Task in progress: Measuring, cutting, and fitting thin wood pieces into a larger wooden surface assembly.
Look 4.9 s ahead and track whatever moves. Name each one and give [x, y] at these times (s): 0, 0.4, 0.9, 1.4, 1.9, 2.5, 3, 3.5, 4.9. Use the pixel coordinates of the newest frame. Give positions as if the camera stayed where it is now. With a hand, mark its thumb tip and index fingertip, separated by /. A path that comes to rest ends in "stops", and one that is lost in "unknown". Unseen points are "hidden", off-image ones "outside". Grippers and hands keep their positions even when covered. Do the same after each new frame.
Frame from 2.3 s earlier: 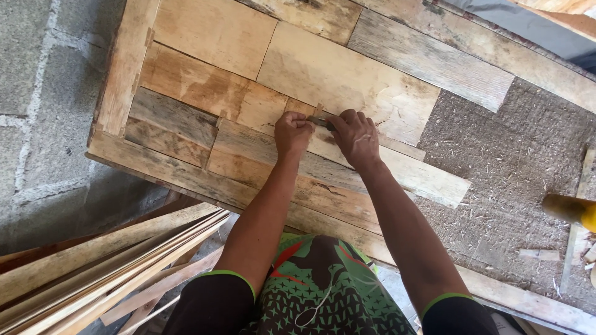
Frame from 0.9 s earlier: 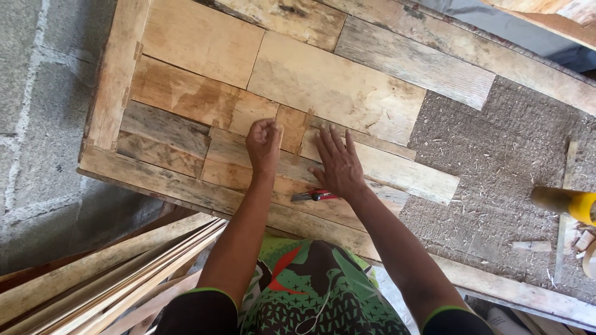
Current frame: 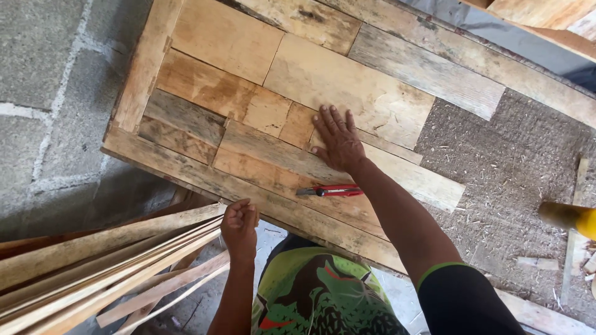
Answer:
small thin wood sliver: [255, 217] [246, 228] [240, 237] [240, 239] [247, 238] [239, 259] [240, 265] [244, 247] [273, 112]
left hand: [253, 207]/[249, 202] [244, 228]/[240, 223] [239, 239]/[233, 233] [237, 240]/[233, 234] [246, 238]/[242, 233] [239, 262]/[234, 258] [236, 268]/[230, 263] [243, 250]/[235, 244] [272, 109]/[264, 104]
right hand: [311, 148]/[317, 115] [313, 149]/[315, 115] [311, 147]/[327, 102] [318, 147]/[335, 102] [356, 111]/[371, 87] [308, 70]/[312, 40] [324, 64]/[320, 46] [321, 72]/[319, 53] [277, 104]/[278, 87]

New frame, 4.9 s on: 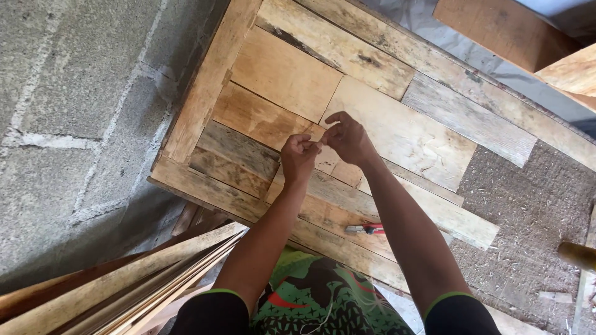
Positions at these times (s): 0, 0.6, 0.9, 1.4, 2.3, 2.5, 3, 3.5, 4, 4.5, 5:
small thin wood sliver: [318, 143] [321, 129] stops
left hand: [320, 142]/[311, 136] [321, 130]/[308, 131] [320, 128]/[308, 128] [317, 129]/[305, 129] [310, 127]/[306, 131] [309, 128]/[305, 132] [319, 131]/[308, 130] [312, 125]/[308, 130] [315, 125]/[309, 132] stops
right hand: [328, 140]/[329, 123] [326, 122]/[330, 105] [326, 122]/[329, 104] [329, 118]/[335, 104] [320, 124]/[334, 104] [322, 122]/[335, 103] [369, 237]/[372, 215] [370, 207]/[379, 197] [324, 127]/[336, 121] [322, 131]/[340, 126] [322, 128]/[340, 127]

